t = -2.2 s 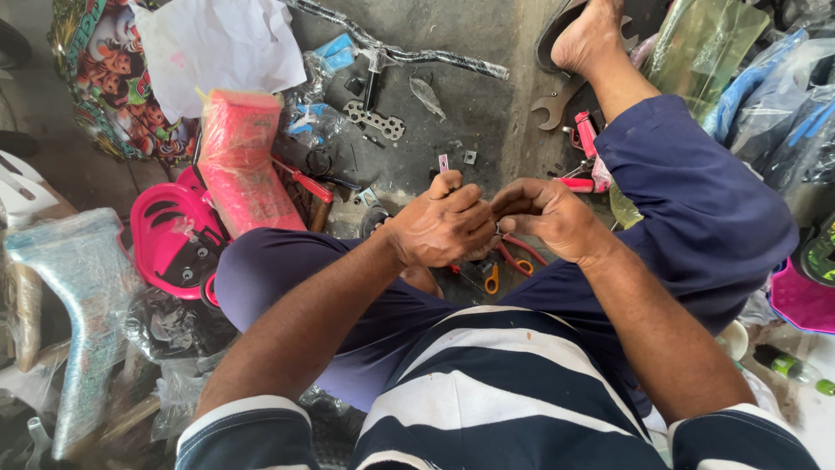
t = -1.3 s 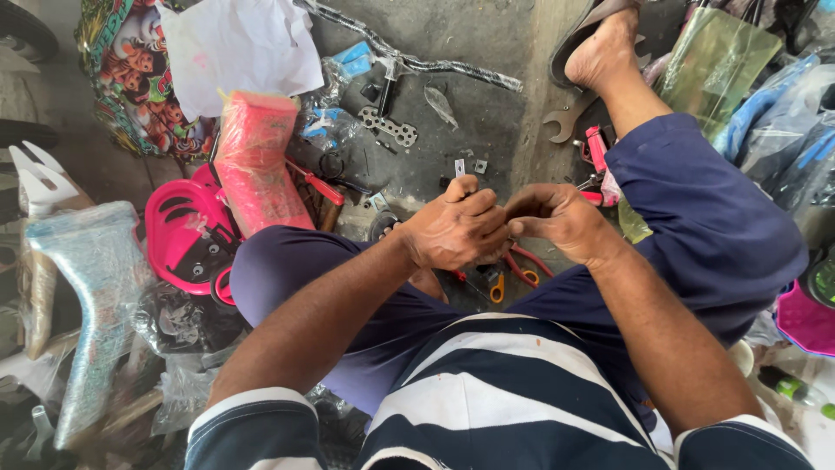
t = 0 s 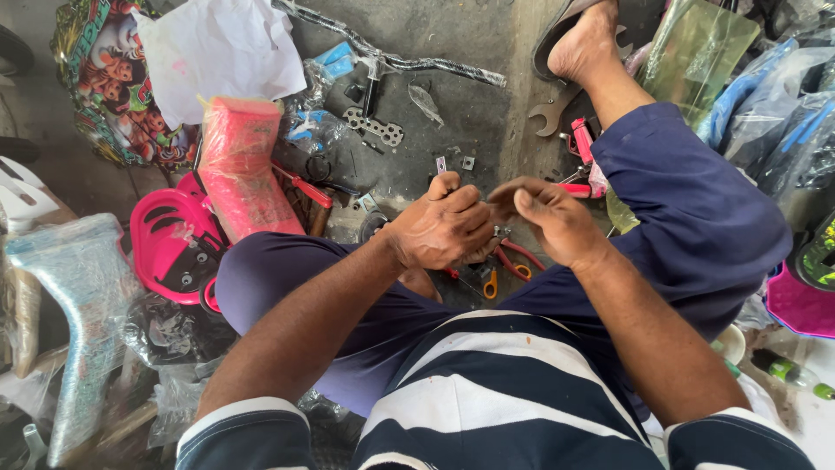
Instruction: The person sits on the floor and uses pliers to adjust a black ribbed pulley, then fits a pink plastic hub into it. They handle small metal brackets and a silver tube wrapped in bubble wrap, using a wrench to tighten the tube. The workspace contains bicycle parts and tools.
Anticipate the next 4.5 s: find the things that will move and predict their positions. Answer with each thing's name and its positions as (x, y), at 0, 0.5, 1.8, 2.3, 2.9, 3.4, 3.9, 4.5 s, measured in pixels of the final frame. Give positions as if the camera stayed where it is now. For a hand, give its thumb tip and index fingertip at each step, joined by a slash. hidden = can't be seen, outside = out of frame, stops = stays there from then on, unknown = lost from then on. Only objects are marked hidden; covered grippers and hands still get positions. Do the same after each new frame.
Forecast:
narrow bent metal bracket: (441, 167) (439, 167) (397, 138) (357, 143) (325, 148) stops
flat metal bracket with large round hole: (368, 204) (368, 204) (368, 204) (368, 204) (388, 170) (410, 134) (443, 226) (462, 230)
thin bolt with nut: hidden hidden hidden hidden (477, 160) (495, 165) (497, 179) (481, 184)
left hand: (479, 241)/(484, 226) (488, 241)/(474, 230) (461, 194)/(452, 177) (304, 155)/(301, 152) (350, 164)/(351, 169) (393, 114)/(386, 93) (436, 200)/(452, 180) (478, 186)/(475, 169)
right hand: (523, 190)/(503, 198) (517, 191)/(503, 198) (484, 183)/(489, 185) (494, 200)/(488, 201) (477, 172)/(471, 162) (491, 172)/(486, 164) (493, 185)/(486, 174) (498, 191)/(484, 176)

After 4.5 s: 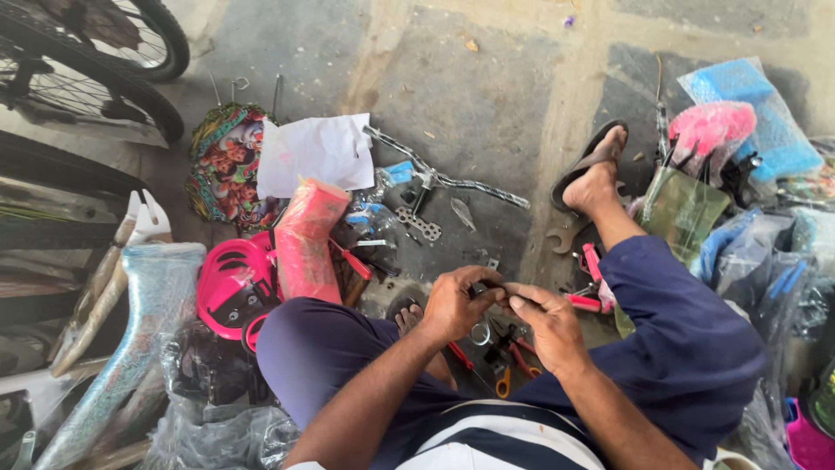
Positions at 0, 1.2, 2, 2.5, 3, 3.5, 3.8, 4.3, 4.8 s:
flat metal bracket with large round hole: (480, 328) (472, 340) (491, 338) (487, 294) (497, 293) (496, 279) (495, 282) (500, 285) (504, 294)
thin bolt with nut: (501, 295) (507, 311) (509, 307) (491, 335) (495, 312) (496, 300) (494, 302) (509, 306) (508, 319)
left hand: (499, 294)/(498, 281) (505, 312)/(510, 312) (501, 302)/(507, 301) (471, 268)/(479, 276) (487, 279)/(485, 291) (491, 283)/(487, 291) (494, 286)/(488, 293) (504, 292)/(497, 301) (515, 330)/(500, 313)
right hand: (515, 305)/(505, 290) (523, 315)/(506, 303) (515, 312)/(516, 307) (486, 339)/(489, 332) (497, 317)/(501, 313) (511, 313)/(515, 309) (504, 316)/(509, 309) (516, 312)/(525, 310) (530, 324)/(534, 323)

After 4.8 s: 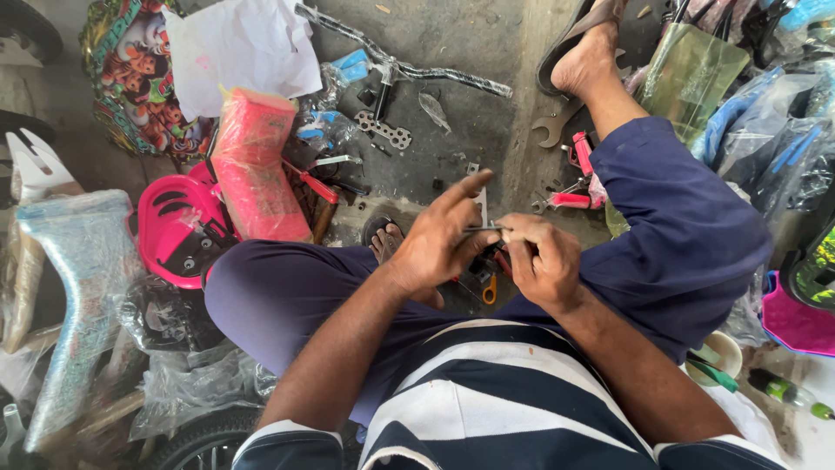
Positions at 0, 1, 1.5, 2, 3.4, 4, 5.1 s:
flat metal bracket with large round hole: (479, 198) (498, 230) (500, 232) (500, 235) (492, 227) (459, 180) hidden
thin bolt with nut: (485, 228) (508, 253) (507, 254) (505, 255) hidden hidden hidden
left hand: (495, 240)/(476, 222) (503, 268)/(491, 249) (499, 271)/(492, 253) (501, 266)/(483, 254) (491, 270)/(490, 254) (493, 220)/(476, 206) (464, 181)/(454, 177)
right hand: (511, 230)/(516, 230) (516, 252)/(511, 242) (511, 261)/(511, 249) (535, 231)/(527, 224) (501, 256)/(497, 229) (513, 186)/(522, 178) (484, 189)/(484, 187)

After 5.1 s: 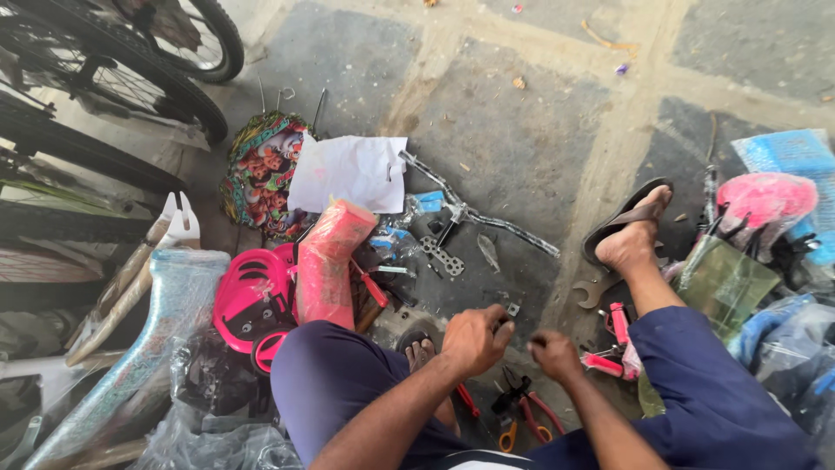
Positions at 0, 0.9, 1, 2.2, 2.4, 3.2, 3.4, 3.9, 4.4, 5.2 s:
flat metal bracket with large round hole: hidden (515, 382) (514, 387) hidden hidden (530, 406) (521, 400) (539, 443) hidden hidden
thin bolt with nut: hidden (538, 360) (542, 364) (542, 379) (542, 380) (544, 383) (549, 396) hidden hidden hidden
left hand: (511, 326)/(503, 320) (534, 362)/(535, 354) (537, 372)/(539, 363) (546, 422)/(543, 336) (549, 456)/(557, 353) (541, 393)/(532, 383) (539, 406)/(532, 371) (546, 460)/(578, 402) outside/(593, 458) outside/(587, 453)
right hand: (526, 343)/(526, 341) (549, 362)/(541, 353) (555, 361)/(545, 354) (553, 387)/(550, 377) (538, 389)/(532, 380) (548, 389)/(568, 390) (554, 407)/(552, 387) (555, 427)/(548, 426) (544, 466)/(535, 452) (540, 469)/(528, 439)

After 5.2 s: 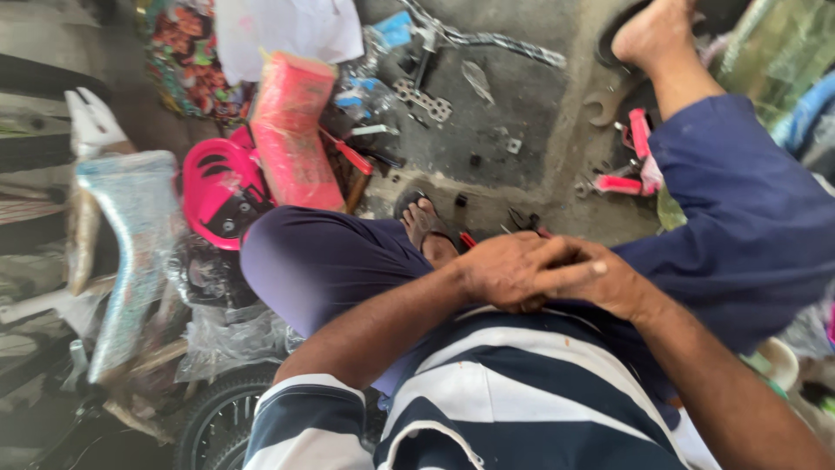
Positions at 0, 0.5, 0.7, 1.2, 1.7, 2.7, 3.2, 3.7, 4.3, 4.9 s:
flat metal bracket with large round hole: hidden hidden (550, 302) (554, 330) hidden hidden hidden hidden hidden hidden
mudguards in green plastic bag: (780, 59) (780, 59) (780, 59) (780, 59) (780, 59) (780, 59) (780, 59) (776, 83) outside outside
left hand: (552, 295)/(603, 266) (552, 303)/(607, 271) (554, 304)/(607, 272) (558, 328)/(617, 309) (578, 318)/(672, 343) (321, 164)/(316, 164) (266, 208)/(277, 207) (293, 180)/(302, 187) (299, 177)/(296, 179) (312, 193)/(301, 197)
right hand: (554, 289)/(539, 264) (582, 268)/(570, 249) (581, 270)/(571, 251) (568, 314)/(554, 292) (599, 281)/(599, 253) (556, 233)/(556, 195) (744, 86)/(760, 79) (700, 152)/(704, 149) (789, 269)/(799, 272) (750, 42)/outside

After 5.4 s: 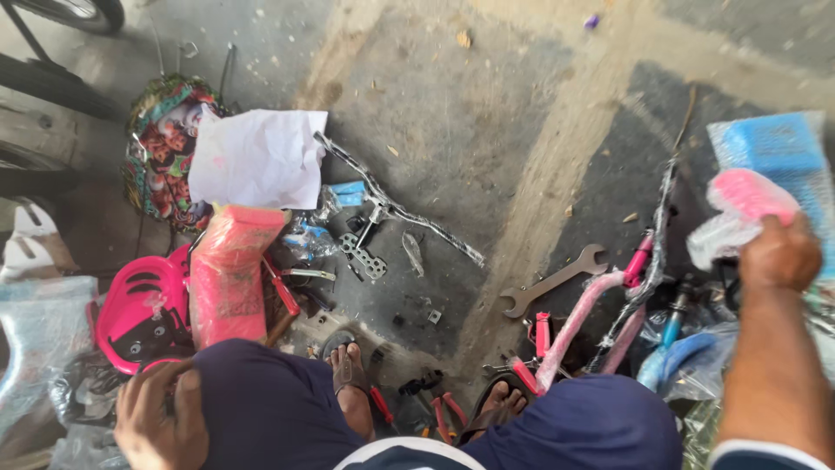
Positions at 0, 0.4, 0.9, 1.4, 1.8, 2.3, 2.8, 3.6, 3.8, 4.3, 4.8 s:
bubble-wrapped pink saddle with silver post: (746, 209) (564, 229) (199, 436) outside outside outside outside outside (112, 466) (128, 461) (136, 455)
left hand: (193, 369)/(186, 369) (309, 362)/(290, 333) (178, 395)/(160, 352) outside/(172, 443) (238, 454)/(212, 415) (248, 437)/(220, 412) outside/(169, 408) (185, 428)/(174, 423) (189, 417)/(174, 411) (187, 422)/(188, 407) (211, 413)/(213, 395)
right hand: (764, 231)/(768, 221) (668, 274)/(669, 257) outside/(283, 445) outside/(201, 451) outside (237, 454)/(220, 464) outside/(163, 435) (217, 449)/(181, 458) (237, 446)/(236, 431) (238, 412)/(248, 395) (235, 413)/(218, 400)

